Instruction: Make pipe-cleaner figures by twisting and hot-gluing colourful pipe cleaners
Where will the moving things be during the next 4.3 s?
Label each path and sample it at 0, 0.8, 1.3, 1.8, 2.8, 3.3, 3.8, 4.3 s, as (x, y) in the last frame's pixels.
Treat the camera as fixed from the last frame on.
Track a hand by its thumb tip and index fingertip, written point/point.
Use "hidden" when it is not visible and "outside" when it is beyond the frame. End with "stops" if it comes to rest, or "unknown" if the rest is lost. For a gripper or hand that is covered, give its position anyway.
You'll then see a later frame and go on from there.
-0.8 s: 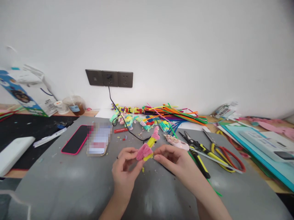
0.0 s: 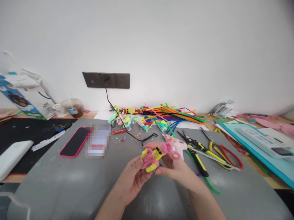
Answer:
pink and yellow pipe-cleaner figure: (157, 155) (158, 159) (141, 148) (140, 151) (146, 151) stops
yellow pipe cleaner: hidden hidden (153, 115) (158, 108) (176, 146) (158, 193) (160, 199) (156, 159)
left hand: (144, 158)/(147, 159) (148, 163)/(152, 165) (131, 153)/(128, 153) (130, 151)/(128, 152) (139, 159)/(139, 161) (146, 157)/(145, 152) (150, 162)/(148, 161) (136, 150)/(133, 151)
right hand: (154, 172)/(147, 150) (155, 173)/(147, 157) (192, 147)/(185, 146) (155, 108)/(155, 109) (187, 133)/(177, 138) (154, 162)/(164, 186) (152, 172)/(163, 193) (176, 165)/(173, 181)

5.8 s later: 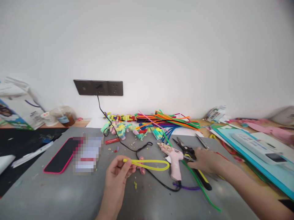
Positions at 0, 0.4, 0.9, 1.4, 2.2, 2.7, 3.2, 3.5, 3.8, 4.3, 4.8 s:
yellow pipe cleaner: (148, 164) (146, 167) (144, 164) (125, 154) (128, 162) (118, 159) (129, 154) (137, 149) (153, 159) (174, 153) (161, 167)
half-length yellow pipe cleaner: hidden hidden hidden hidden hidden hidden hidden hidden hidden (127, 148) (132, 160)
black and yellow wire cutters: (191, 156) (198, 145) hidden hidden (168, 185) (184, 171) (187, 149) (188, 141) (190, 146) stops
left hand: (132, 161)/(130, 162) (130, 162)/(128, 164) (126, 162)/(124, 162) (110, 162)/(106, 161) (109, 172)/(106, 175) (101, 167)/(97, 169) (114, 156)/(111, 156) (123, 149)/(119, 151) (135, 153)/(132, 155) (118, 147)/(115, 144) (142, 175)/(143, 177)
right hand: (191, 161)/(195, 159) (200, 155)/(199, 143) unknown

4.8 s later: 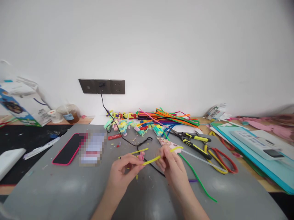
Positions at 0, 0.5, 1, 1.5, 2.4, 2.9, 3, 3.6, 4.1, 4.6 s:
yellow pipe cleaner: (160, 157) (160, 161) (157, 162) (161, 165) (164, 182) (162, 185) (160, 185) (165, 187) (162, 184) (164, 174)
left hand: (142, 165)/(144, 167) (143, 173)/(142, 172) (149, 186)/(148, 187) (143, 169)/(143, 172) (152, 192)/(146, 201) (144, 176)/(141, 180) (142, 174)/(139, 177) (148, 178)/(141, 182) (158, 196)/(140, 188) (150, 187)/(149, 184)
right hand: (164, 148)/(161, 158) (154, 164)/(152, 166) (152, 166)/(150, 168) (153, 167)/(153, 168) (149, 190)/(153, 190) (149, 190)/(156, 190) (147, 191)/(154, 191) (150, 195)/(152, 188) (152, 204)/(153, 193) (149, 174)/(155, 182)

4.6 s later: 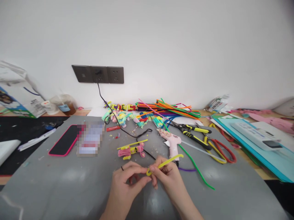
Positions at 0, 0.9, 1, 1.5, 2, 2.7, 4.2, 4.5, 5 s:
yellow pipe cleaner: (164, 164) (161, 174) (161, 172) (159, 171) (156, 169) (157, 179) (159, 169) (163, 169) (152, 173)
left hand: (149, 177)/(149, 174) (141, 181)/(146, 184) (142, 183)/(148, 186) (137, 175)/(141, 177) (139, 174)/(140, 173) (143, 171)/(143, 183) (145, 178)/(150, 181) (147, 170)/(148, 171) (149, 168)/(150, 173)
right hand: (149, 165)/(154, 172) (147, 173)/(151, 183) (147, 173)/(151, 184) (147, 176)/(148, 176) (147, 169)/(147, 176) (149, 181)/(151, 181) (152, 172)/(155, 174) (154, 169)/(159, 175) (151, 175)/(149, 176)

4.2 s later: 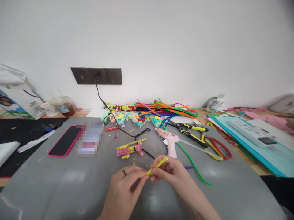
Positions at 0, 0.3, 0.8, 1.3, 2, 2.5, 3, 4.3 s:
yellow pipe cleaner: (157, 166) (160, 166) (150, 171) (153, 191) (150, 189) (148, 187) (146, 180) (150, 152)
left hand: (143, 175)/(148, 178) (145, 167)/(145, 168) (146, 165)/(147, 170) (159, 196)/(156, 202) (144, 187)/(151, 195) (144, 189)/(146, 194) (143, 181)/(145, 189) (125, 139)/(124, 143)
right hand: (150, 169)/(153, 171) (152, 165)/(156, 171) (148, 172)/(146, 173) (149, 190)/(151, 185) (149, 187)/(153, 188) (145, 188)/(149, 184) (146, 181)/(146, 183) (157, 149)/(154, 147)

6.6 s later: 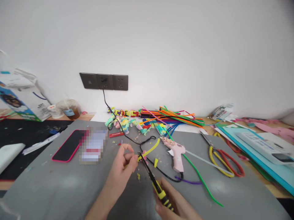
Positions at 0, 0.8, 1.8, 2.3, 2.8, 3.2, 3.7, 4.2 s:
half-length yellow pipe cleaner: (147, 153) (148, 153) (139, 158) (135, 161) (123, 146) (123, 143) stops
short yellow pipe-cleaner snippet: hidden hidden hidden hidden (152, 142) (152, 142) (154, 142) (156, 163)
black and yellow wire cutters: (156, 185) (158, 183) (162, 182) (179, 176) (194, 170) (199, 141) (203, 145) (203, 145)
left hand: (137, 153)/(132, 155) (136, 154)/(132, 158) (133, 160)/(132, 164) (130, 160)/(130, 165) (119, 146)/(121, 147) (143, 142)/(144, 145) (155, 144)/(153, 141) (152, 166)/(152, 171)
right hand: (157, 206)/(150, 190) (157, 203)/(148, 181) (160, 202)/(155, 186) unknown

